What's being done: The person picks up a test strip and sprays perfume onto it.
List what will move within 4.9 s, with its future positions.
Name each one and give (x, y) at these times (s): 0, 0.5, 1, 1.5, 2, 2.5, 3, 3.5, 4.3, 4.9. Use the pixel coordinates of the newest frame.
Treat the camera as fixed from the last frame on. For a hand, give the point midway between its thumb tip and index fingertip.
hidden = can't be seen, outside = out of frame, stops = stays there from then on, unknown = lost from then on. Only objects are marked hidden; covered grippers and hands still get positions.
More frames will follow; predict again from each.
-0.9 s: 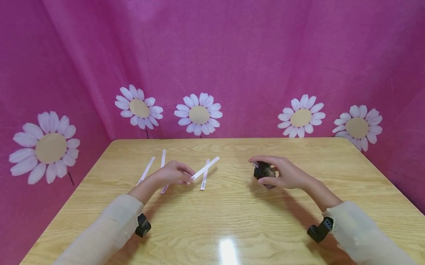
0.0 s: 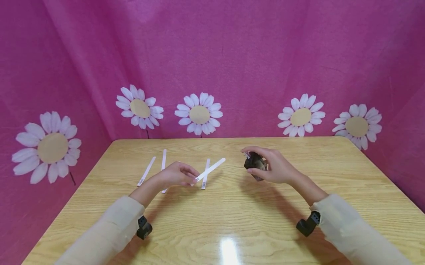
dark glass perfume bottle: (256, 165) (256, 166) (256, 166) (261, 167) (262, 168) (263, 168) (266, 169) stops
white paper test strip: (209, 171) (209, 170) (208, 171) (196, 165) (191, 163) stops
white paper test strip: (206, 174) (206, 174) (206, 174) (206, 174) (206, 174) (206, 174) (206, 174) (209, 174) (214, 179) (214, 178)
left hand: (201, 178) (201, 177) (200, 178) (194, 174) (192, 168) (189, 169) (204, 173) (211, 179) (208, 181) (209, 182)
right hand: (246, 160) (247, 161) (247, 162) (252, 162) (253, 164) (254, 165) (258, 165) stops

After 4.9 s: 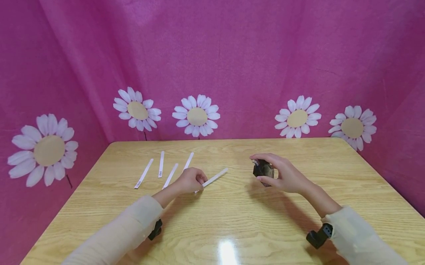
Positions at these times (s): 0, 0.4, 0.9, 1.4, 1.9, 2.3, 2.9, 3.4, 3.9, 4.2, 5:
dark glass perfume bottle: (264, 171) (262, 171) (259, 170) (254, 168) (249, 166) (244, 164) (241, 164) (242, 164) (251, 168) (261, 169) (273, 167)
white paper test strip: (212, 180) (211, 175) (208, 173) (209, 173) (209, 174) (206, 174) (208, 174) (208, 174) (203, 174) (200, 173) (199, 168)
left hand: (207, 184) (208, 182) (209, 181) (209, 181) (209, 182) (208, 182) (208, 181) (208, 181) (203, 180) (201, 179) (201, 174)
right hand: (255, 167) (254, 167) (251, 166) (247, 164) (241, 162) (235, 161) (231, 161) (232, 161) (243, 164) (253, 165) (269, 161)

